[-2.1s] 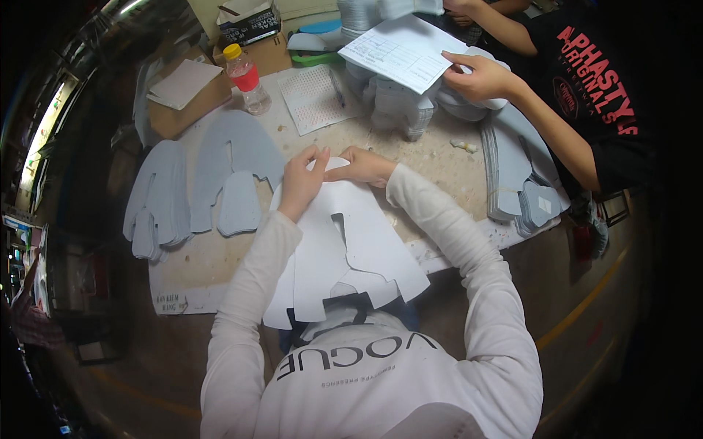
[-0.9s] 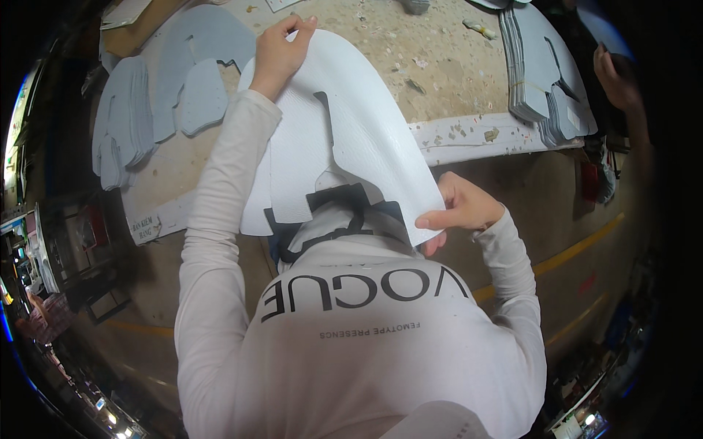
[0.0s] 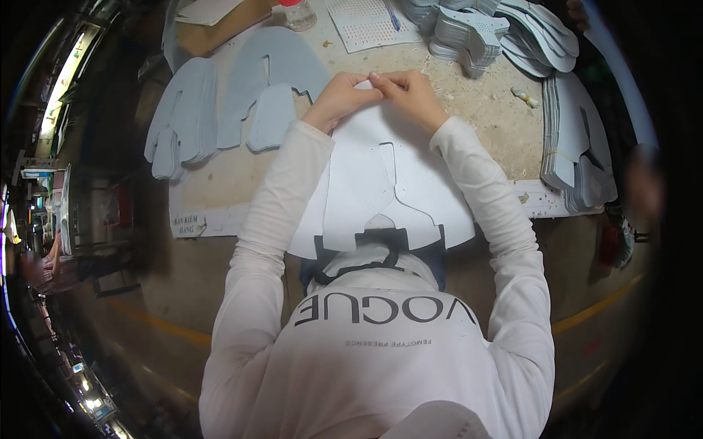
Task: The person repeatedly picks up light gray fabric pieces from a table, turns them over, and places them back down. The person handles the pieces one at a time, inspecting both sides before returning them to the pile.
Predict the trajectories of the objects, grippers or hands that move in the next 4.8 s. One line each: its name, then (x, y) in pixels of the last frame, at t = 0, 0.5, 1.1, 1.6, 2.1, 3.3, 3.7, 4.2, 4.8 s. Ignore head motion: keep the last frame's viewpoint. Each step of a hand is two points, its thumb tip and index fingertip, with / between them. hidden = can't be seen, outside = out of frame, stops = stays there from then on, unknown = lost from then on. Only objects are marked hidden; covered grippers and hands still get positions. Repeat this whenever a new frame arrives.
light gray U-shaped shoe upper piece: (314, 211) (314, 211) (314, 211) (314, 211) (312, 189) (389, 165) (382, 162) stops
left hand: (386, 94)/(387, 86) (375, 160)/(370, 151) (358, 244)/(364, 239) (307, 182)/(316, 174) (332, 103)/(318, 105) (370, 89)/(378, 93) (346, 82)/(377, 99) (345, 84)/(373, 101) (361, 82)/(363, 94)
right hand: (369, 79)/(372, 82) (367, 76)/(377, 81) (376, 75)/(385, 90) (379, 81)/(383, 81) (425, 118)/(426, 117) (399, 88)/(390, 95) (403, 86)/(381, 107) (405, 85)/(381, 115) (374, 103)/(381, 106)

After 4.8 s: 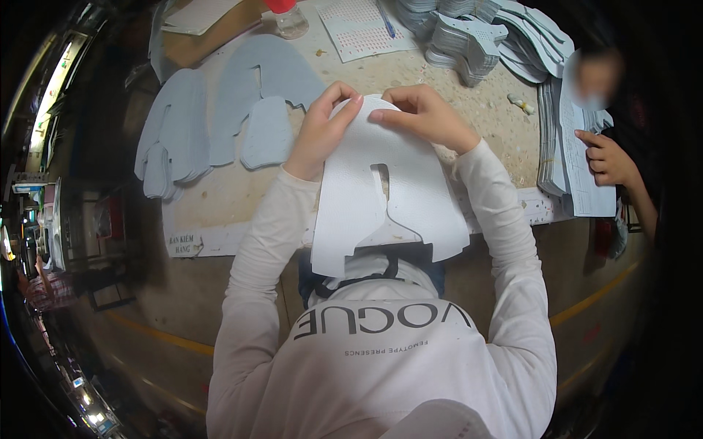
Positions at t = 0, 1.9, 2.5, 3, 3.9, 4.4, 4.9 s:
light gray U-shaped shoe upper piece: hidden hidden hidden hidden (331, 181) (331, 181) (346, 177)
light gray U-shaped shoe upper piece: (382, 179) (390, 194) (389, 184) (388, 179) (386, 187) (392, 176) (419, 181)
left hand: (360, 95)/(361, 107) (355, 84)/(356, 102) (383, 113)/(393, 102) (387, 132)/(382, 121) (357, 271)/(365, 262) (298, 276)/(309, 277) (332, 198)/(314, 162)
right hand: (372, 117)/(378, 119) (498, 316)/(493, 315) (385, 79)/(368, 80) (374, 95)/(378, 99) (380, 89)/(389, 107) (406, 115)/(406, 97) (472, 175)/(468, 147)

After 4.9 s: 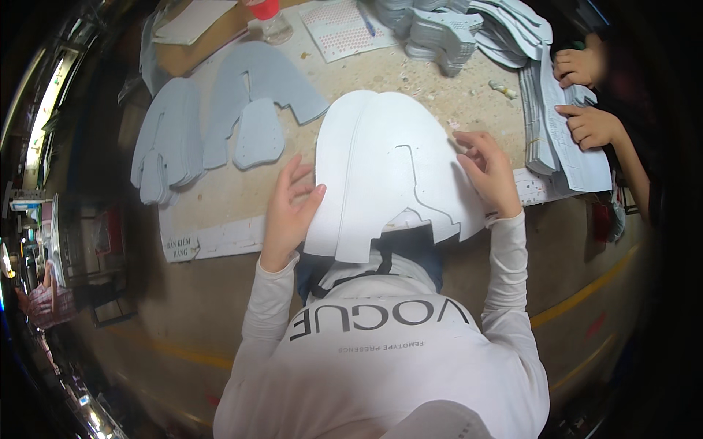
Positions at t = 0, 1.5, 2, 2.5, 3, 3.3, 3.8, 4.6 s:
light gray U-shaped shoe upper piece: (335, 170) (411, 148) (388, 143) (383, 146) (238, 69) (250, 80) (247, 80) (244, 81)
light gray U-shaped shoe upper piece: (406, 170) (348, 131) hidden hidden hidden hidden hidden hidden
left hand: (323, 191)/(304, 159) (349, 179)/(331, 177) (306, 191)/(297, 185) (335, 188)/(332, 158) (195, 132)/(188, 106) (218, 137)/(211, 119) (282, 160)/(279, 134) (293, 152)/(294, 147)
right hand: (459, 160)/(452, 133) (464, 168)/(464, 138) (443, 168)/(440, 139) (434, 168)/(426, 133) (285, 53)/(272, 27) (290, 77)/(286, 61) (297, 119)/(288, 86) (519, 30)/(508, 6)

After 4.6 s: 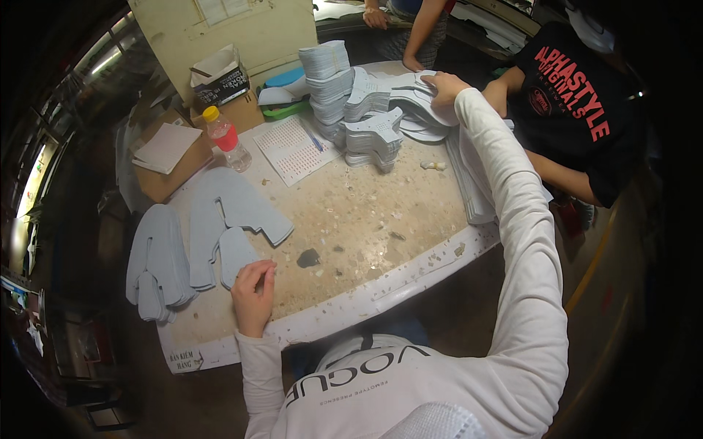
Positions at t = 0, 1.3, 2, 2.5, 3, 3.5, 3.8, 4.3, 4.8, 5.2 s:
light gray U-shaped shoe upper piece: (423, 90) (324, 246) (335, 284) (335, 284) (335, 284) (336, 265) (342, 247) (423, 176) (346, 262) (349, 265)
small gray shoe tongue piece: hidden hidden (306, 227) (263, 230) (296, 244) (237, 254) stops
small gray shoe tongue piece: hidden hidden (326, 253) (315, 237) (303, 243) hidden hidden hidden hidden hidden
left hand: (271, 270)/(271, 266) (246, 251)/(273, 234) (304, 252)/(288, 231) (257, 234)/(256, 221) (293, 249)/(282, 229) (249, 256)/(230, 243) (295, 275)/(278, 260) (281, 297)/(275, 269) (281, 305)/(270, 285) (292, 208)/(288, 195)
right hand: (437, 100)/(423, 80) (324, 169)/(311, 169) (331, 240)/(320, 226) (342, 248)/(322, 242) (309, 230)/(298, 206) (352, 222)/(352, 204) (366, 194)/(368, 183) (471, 155)/(464, 122) (349, 215)/(343, 199) (335, 204)/(334, 194)

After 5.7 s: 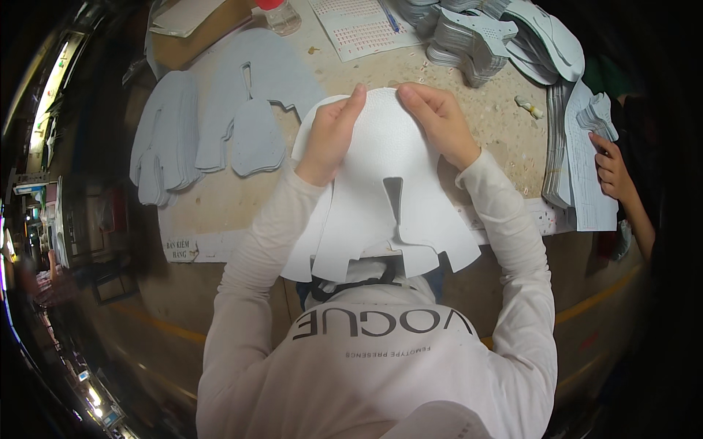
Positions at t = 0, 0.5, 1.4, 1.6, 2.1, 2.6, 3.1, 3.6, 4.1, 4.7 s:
left hand: (359, 87)/(382, 103) (350, 93)/(380, 113) (372, 83)/(368, 94) (361, 74)/(357, 86) (359, 68)/(352, 87) (357, 68)/(356, 84) (365, 72)/(357, 87) (371, 104)/(378, 95) (373, 149)/(369, 139) (352, 256)/(355, 251)
right hand: (401, 90)/(383, 98) (409, 93)/(382, 121) (363, 107)/(368, 100) (358, 107)/(364, 101) (394, 184)/(387, 169) (421, 265)/(434, 269) (452, 309)/(453, 309) (368, 82)/(368, 76) (364, 83)/(376, 92) (365, 80)/(376, 85)

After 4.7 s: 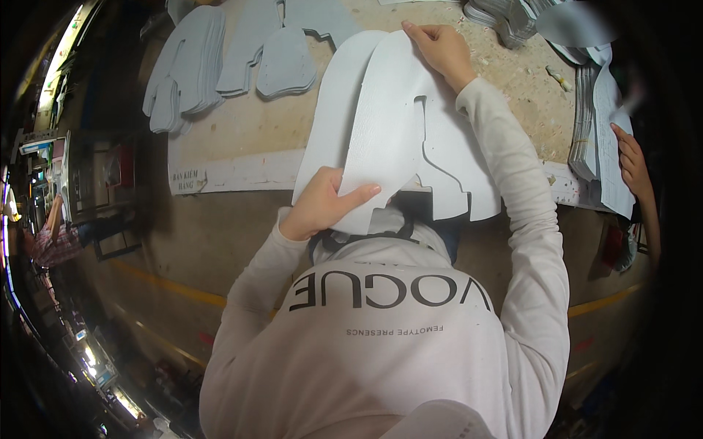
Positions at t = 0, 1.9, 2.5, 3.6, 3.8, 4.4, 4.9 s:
light gray U-shaped shoe upper piece: (409, 123) (482, 164) stops
light gray U-shaped shoe upper piece: (333, 115) (397, 126) (400, 123) (395, 126) (395, 127) (390, 121) (402, 130)
left hand: (376, 190)/(379, 188) (393, 8)/(403, 24) (367, 30)/(396, 53) (383, 29)/(385, 48) (384, 19)/(383, 41) (363, 9)/(362, 33) (370, 8)/(369, 32)
right hand: (402, 25)/(411, 35) (445, 17)/(424, 24) (427, 34)/(397, 55) (387, 53)/(394, 53) (376, 47)/(383, 43) (391, 105)/(401, 89) (439, 205)/(461, 209)

